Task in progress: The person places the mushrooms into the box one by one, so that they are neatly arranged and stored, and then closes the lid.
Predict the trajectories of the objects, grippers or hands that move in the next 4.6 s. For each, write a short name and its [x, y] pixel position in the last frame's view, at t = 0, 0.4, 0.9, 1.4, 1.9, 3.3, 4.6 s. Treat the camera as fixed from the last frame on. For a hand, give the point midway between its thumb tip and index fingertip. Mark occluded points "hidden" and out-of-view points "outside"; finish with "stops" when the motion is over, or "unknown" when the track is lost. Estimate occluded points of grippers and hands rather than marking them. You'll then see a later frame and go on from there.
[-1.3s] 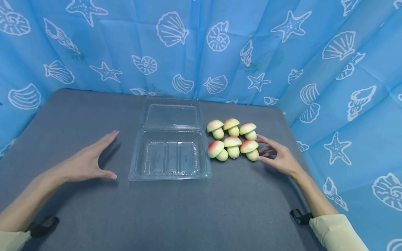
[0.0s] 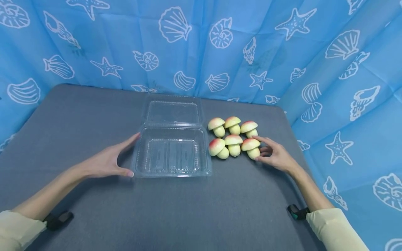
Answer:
yellow toy mushroom with red-tinged cap: [252, 148] [254, 143] [253, 137] [246, 132] [236, 129] [201, 132] [176, 135]
right hand: [258, 148] [260, 144] [259, 137] [251, 132] [243, 129] [206, 131] [182, 132]

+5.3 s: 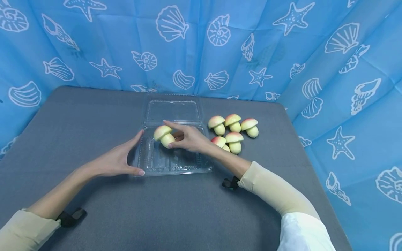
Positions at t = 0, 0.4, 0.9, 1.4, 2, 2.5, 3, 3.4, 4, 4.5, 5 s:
yellow toy mushroom with red-tinged cap: [165, 135] [159, 139] stops
right hand: [169, 134] [164, 137] [162, 138] [164, 138] [173, 132] [181, 130] [196, 131] [206, 130] [225, 127] [234, 130] [242, 135]

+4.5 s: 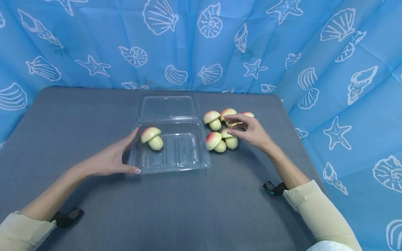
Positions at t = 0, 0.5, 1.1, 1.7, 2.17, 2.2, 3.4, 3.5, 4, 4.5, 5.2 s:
yellow toy mushroom with red-tinged cap: [230, 139] [230, 139] [230, 139] [231, 137] [231, 136] [231, 136] [228, 125] [226, 124] [214, 121] [200, 125] [187, 130]
right hand: [230, 125] [238, 129] [237, 134] [235, 136] [236, 135] [237, 135] [233, 123] [231, 122] [219, 121] [205, 124] [192, 129]

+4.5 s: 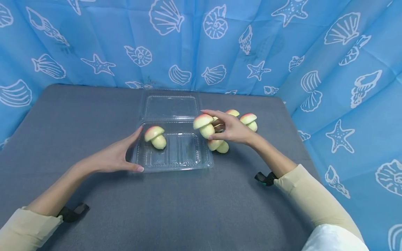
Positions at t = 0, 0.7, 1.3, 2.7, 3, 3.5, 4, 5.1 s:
yellow toy mushroom with red-tinged cap: [205, 125] [191, 130] [180, 134] [174, 136] stops
right hand: [209, 125] [195, 129] [184, 132] [177, 134] [179, 133] [190, 125] [200, 124] [222, 130]

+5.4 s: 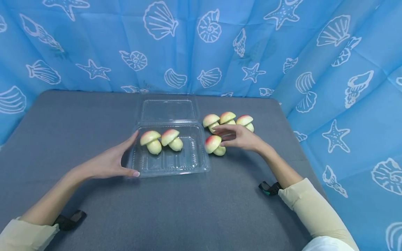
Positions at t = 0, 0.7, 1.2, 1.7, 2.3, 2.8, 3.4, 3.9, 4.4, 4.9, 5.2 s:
yellow toy mushroom with red-tinged cap: [215, 145] [214, 145] [214, 143] [218, 141] [216, 134] [211, 131] [201, 131] [193, 133] [190, 137] [190, 140] [189, 141]
right hand: [221, 137] [220, 143] [219, 143] [223, 139] [222, 132] [216, 129] [206, 129] [197, 132] [193, 137] stops

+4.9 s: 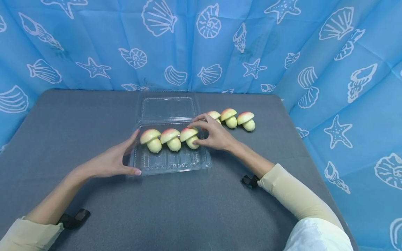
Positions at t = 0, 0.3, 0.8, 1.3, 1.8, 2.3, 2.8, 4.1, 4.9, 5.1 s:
right hand: [194, 135] [194, 135] [197, 132] [209, 126] [223, 122] [235, 118] [244, 116] [251, 120] [254, 115] [255, 114]

